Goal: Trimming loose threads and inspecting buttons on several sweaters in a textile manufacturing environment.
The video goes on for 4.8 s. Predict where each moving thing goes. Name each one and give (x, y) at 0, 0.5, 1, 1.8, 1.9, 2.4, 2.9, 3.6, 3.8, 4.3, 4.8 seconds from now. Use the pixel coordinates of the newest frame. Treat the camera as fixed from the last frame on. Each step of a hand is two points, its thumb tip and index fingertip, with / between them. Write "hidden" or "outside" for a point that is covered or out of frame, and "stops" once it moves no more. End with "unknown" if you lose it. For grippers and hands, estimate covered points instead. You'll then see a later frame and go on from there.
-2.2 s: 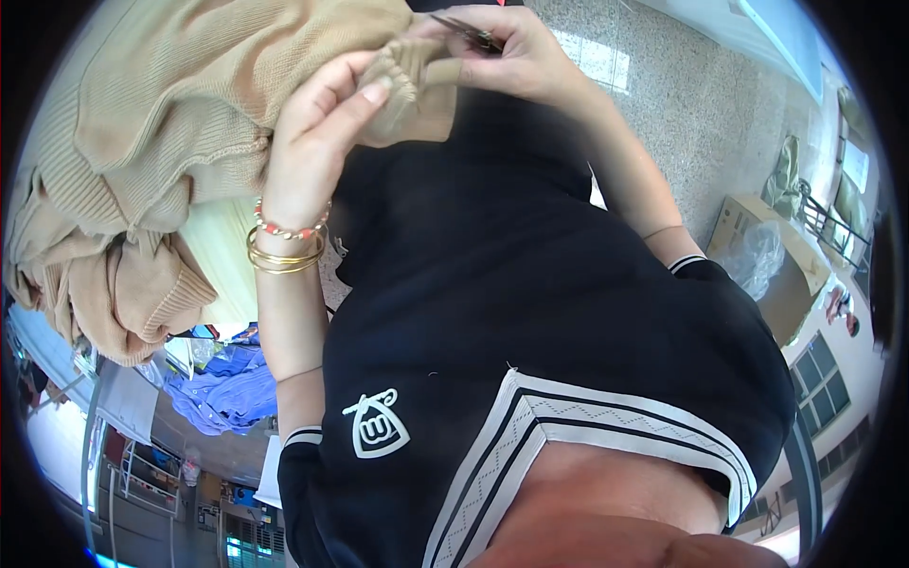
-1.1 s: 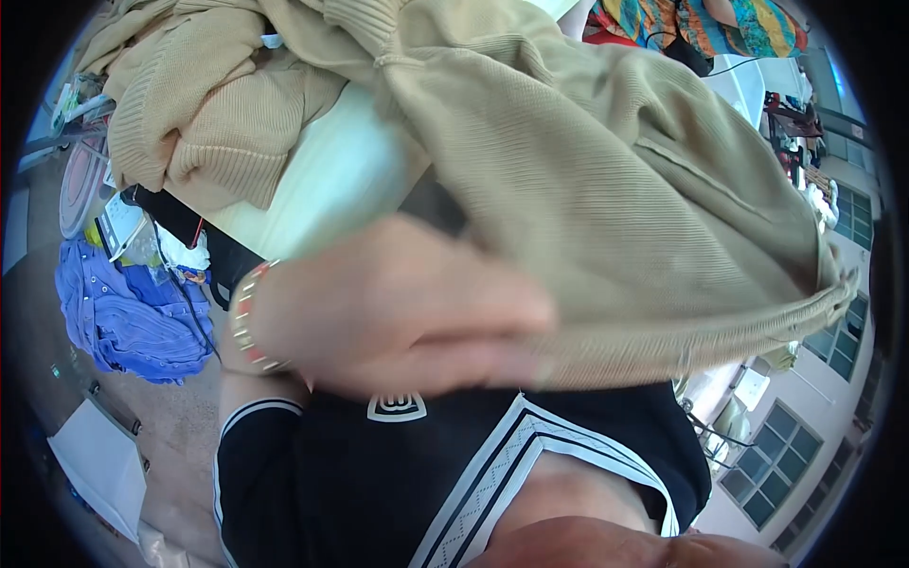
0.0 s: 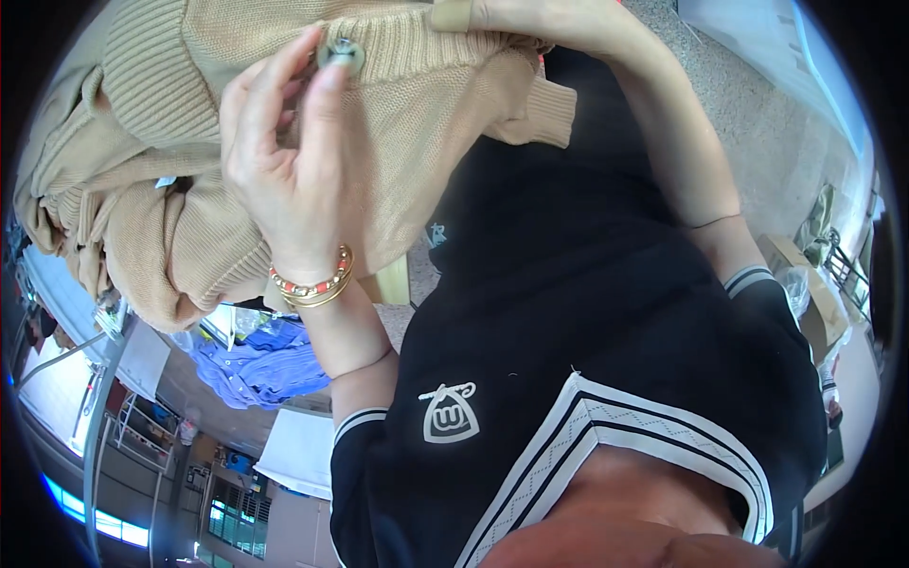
tan knit cardigan with buttons: (405, 128) (392, 129) (384, 129) (391, 137) (397, 136) (395, 127) (392, 121) (390, 132) (389, 136) (363, 163) (406, 123)
metal thread snips: hidden hidden (355, 46) (360, 54) (345, 29) (331, 17) (348, 13) (348, 42) (342, 45) hidden hidden
left hand: (343, 69)/(318, 33) (325, 60)/(311, 42) (293, 65)/(288, 57) (342, 94)/(324, 75) (342, 87)/(328, 75) (316, 86)/(300, 76) (319, 69)/(311, 67) (297, 70)/(293, 64) (305, 75)/(299, 69) (262, 168)/(261, 162) (322, 117)/(316, 75)
right hand: (434, 20)/(441, 22) (421, 40)/outside (384, 56)/(332, 20) (379, 71)/(336, 30) (366, 51)/(339, 20) (337, 36)/(340, 22) (336, 41)/(349, 24) (387, 42)/(380, 20) (409, 40)/(412, 25) (404, 47)/outside outside

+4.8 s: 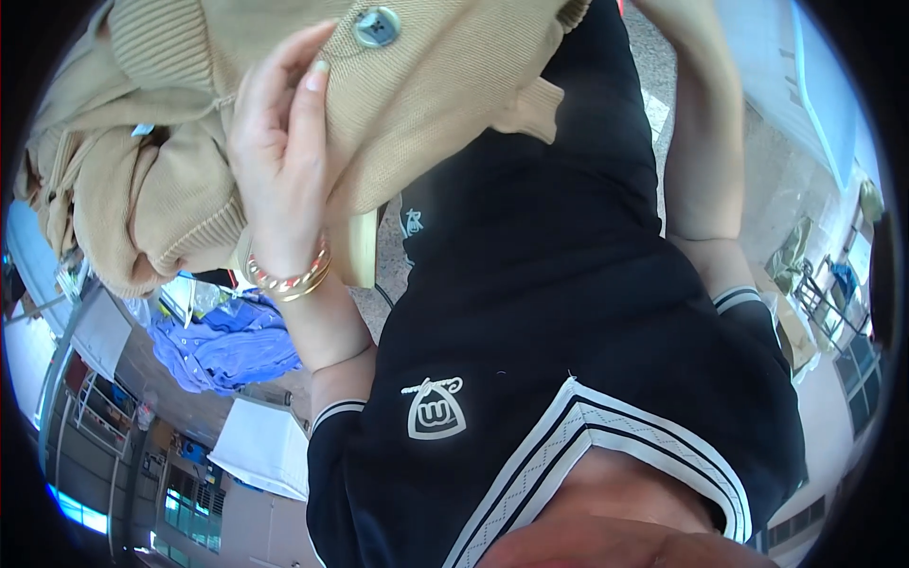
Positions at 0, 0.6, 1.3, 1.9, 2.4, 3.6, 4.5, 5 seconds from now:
tan knit cardigan with buttons: (405, 85) (415, 87) (414, 78) (412, 87) (399, 93) (424, 64) (419, 96) (417, 96)
metal thread snips: hidden (411, 5) outside outside outside (605, 2) (394, 29) (403, 20)
left hand: (321, 68)/(325, 25) (364, 53)/(354, 29) (333, 23)/(337, 13) (341, 23)/(339, 10) (287, 41)/(278, 31) (323, 60)/(323, 25) (343, 44)/(334, 40) (361, 65)/(342, 46)
right hand: outside (418, 24)/outside (422, 5)/outside (425, 11)/outside (422, 11)/outside (561, 6)/outside (437, 36)/(417, 2) (411, 34)/(382, 6)

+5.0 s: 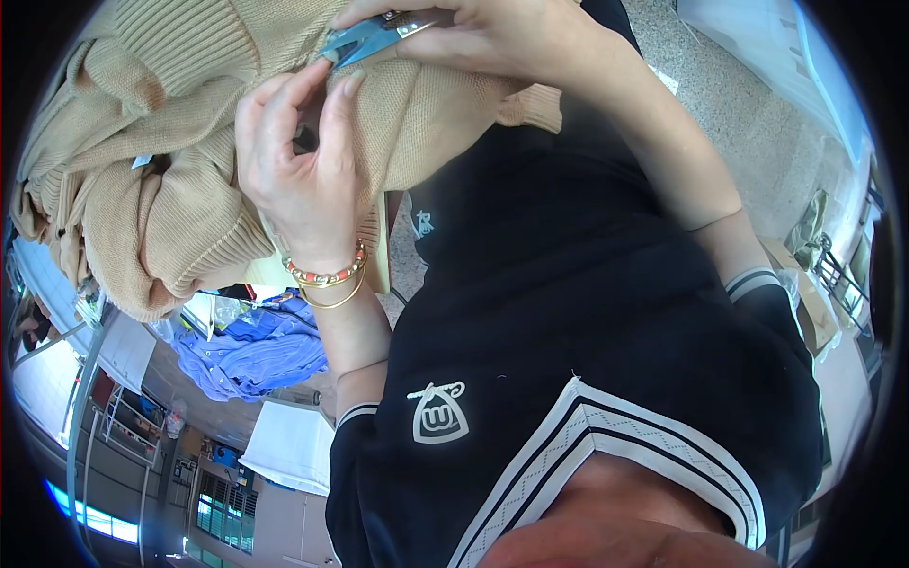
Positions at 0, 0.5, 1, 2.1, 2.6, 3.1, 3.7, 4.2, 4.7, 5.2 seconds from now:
tan knit cardigan with buttons: (405, 106) (401, 95) (404, 91) (387, 110) (383, 110) (362, 122) (405, 80) (397, 85) (396, 105) (394, 89)
metal thread snips: (378, 31) outside (368, 0) (353, 29) (341, 27) hidden hidden (456, 35) (383, 50) (361, 11)
left hand: (345, 81)/(322, 65) (318, 68)/(309, 65) (334, 54)/(320, 48) (311, 50)/(300, 48) (316, 51)/(300, 53) (255, 194)/(252, 184) (344, 111)/(321, 92) (336, 88)/(321, 83) (340, 89)/(321, 77) (316, 80)/(310, 71)
right hand: (388, 45)/(354, 20) (354, 15)/(345, 5) (354, 18)/(338, 3) (405, 33)/(390, 10) (402, 31)/(398, 13) (394, 38)/outside outside (459, 48)/(433, 7) (399, 49)/(347, 27) (350, 36)/(322, 16)

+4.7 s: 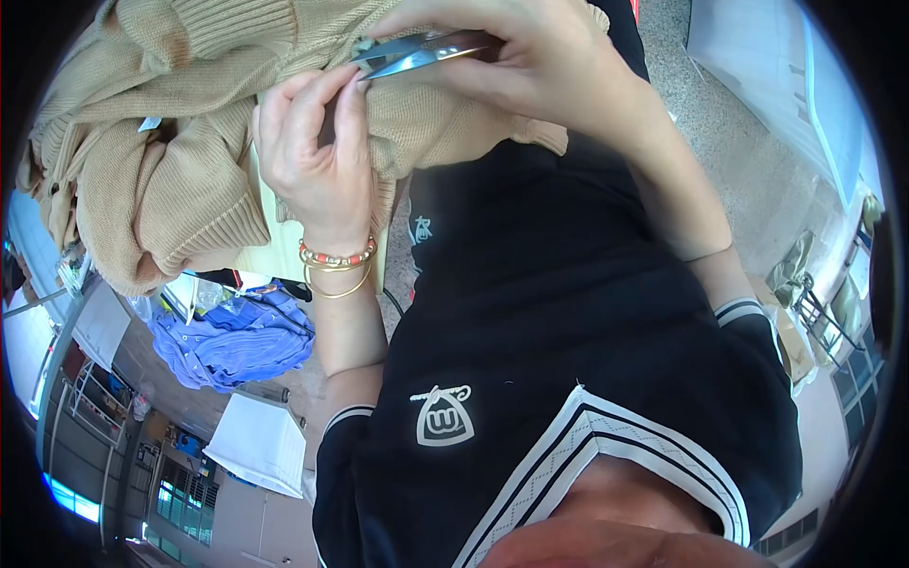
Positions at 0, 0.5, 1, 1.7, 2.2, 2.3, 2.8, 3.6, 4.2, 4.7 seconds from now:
tan knit cardigan with buttons: (419, 106) (426, 90) (419, 102) (418, 99) (402, 103) (402, 104) (408, 105) (399, 114) (448, 66) (445, 78)
metal thread snips: (423, 50) (411, 7) (447, 47) (418, 23) (378, 34) (376, 34) (373, 35) (503, 17) (534, 16) (455, 25)
left hand: (366, 82)/(350, 67) (348, 68)/(345, 58) (338, 61)/(330, 54) (332, 56)/(320, 45) (326, 63)/(320, 53) (326, 63)/(320, 53) (328, 64)/(322, 56) (299, 157)/(292, 145) (386, 80)/(370, 58) (380, 72)/(352, 60)
right hand: (437, 52)/(393, 20) (397, 29)/(371, 4) (462, 69)/(451, 25) (448, 43)/(408, 1) (439, 31)/(435, 20) (435, 32)/(431, 23) (432, 39)/(429, 33) (487, 29)/outside (520, 11)/outside (448, 48)/(414, 7)

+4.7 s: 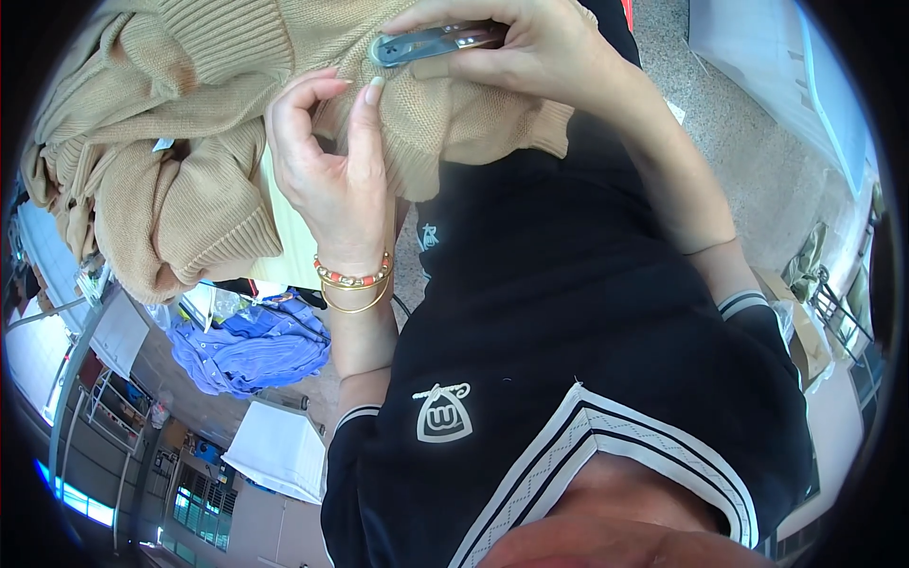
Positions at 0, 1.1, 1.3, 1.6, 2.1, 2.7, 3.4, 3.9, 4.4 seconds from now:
tan knit cardigan with buttons: (433, 92) (436, 92) (436, 87) (444, 87) (438, 84) (418, 103) (410, 102) (400, 103) (385, 124)
metal thread snips: (438, 41) (441, 26) (437, 21) (438, 16) (435, 18) (441, 43) (392, 41) (452, 35) (439, 75)
left hand: (373, 91)/(345, 81) (398, 81)/(361, 62) (403, 73)/(370, 54) (386, 66)/(369, 51) (361, 58)/(349, 55) (339, 59)/(345, 53) (341, 61)/(349, 55) (204, 166)/(213, 157) (354, 127)/(319, 114)
right hand: (434, 64)/(397, 27) (422, 51)/(393, 23) (409, 43)/(391, 19) (403, 40)/(389, 20) (419, 37)/(395, 20) (458, 58)/(433, 5) (441, 46)/(446, 34) (445, 43)/(449, 1) (433, 95)/(399, 23)

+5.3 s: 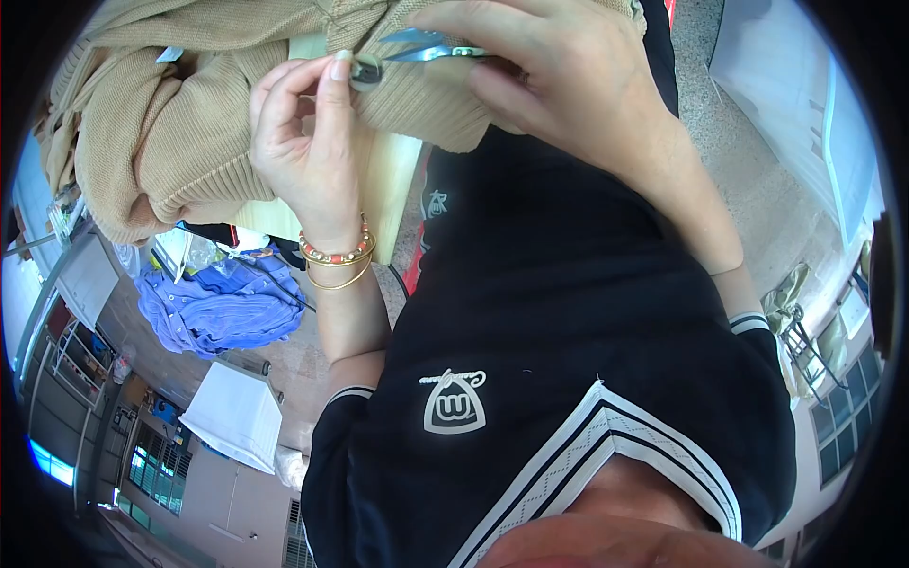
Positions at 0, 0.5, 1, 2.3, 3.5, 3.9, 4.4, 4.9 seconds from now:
tan knit cardigan with buttons: (426, 78) (415, 87) (419, 80) (428, 86) (422, 92) (412, 98) (419, 104) (427, 74)
metal thread snips: (433, 47) (376, 61) (407, 41) (434, 50) (427, 49) (406, 55) (400, 62) (471, 31)
left hand: (344, 64)/(335, 56) (333, 64)/(327, 63) (284, 96)/(284, 86) (370, 90)/(343, 65) (343, 73)/(331, 66) (340, 78)/(326, 69) (347, 81)/(329, 77) (312, 82)/(316, 65)
right hand: (449, 61)/(431, 14) (429, 65)/(407, 40) (431, 55)/(407, 17) (445, 60)/(385, 34) (484, 71)/(461, 33) (472, 73)/(457, 44) (464, 83)/(454, 53) (513, 47)/outside

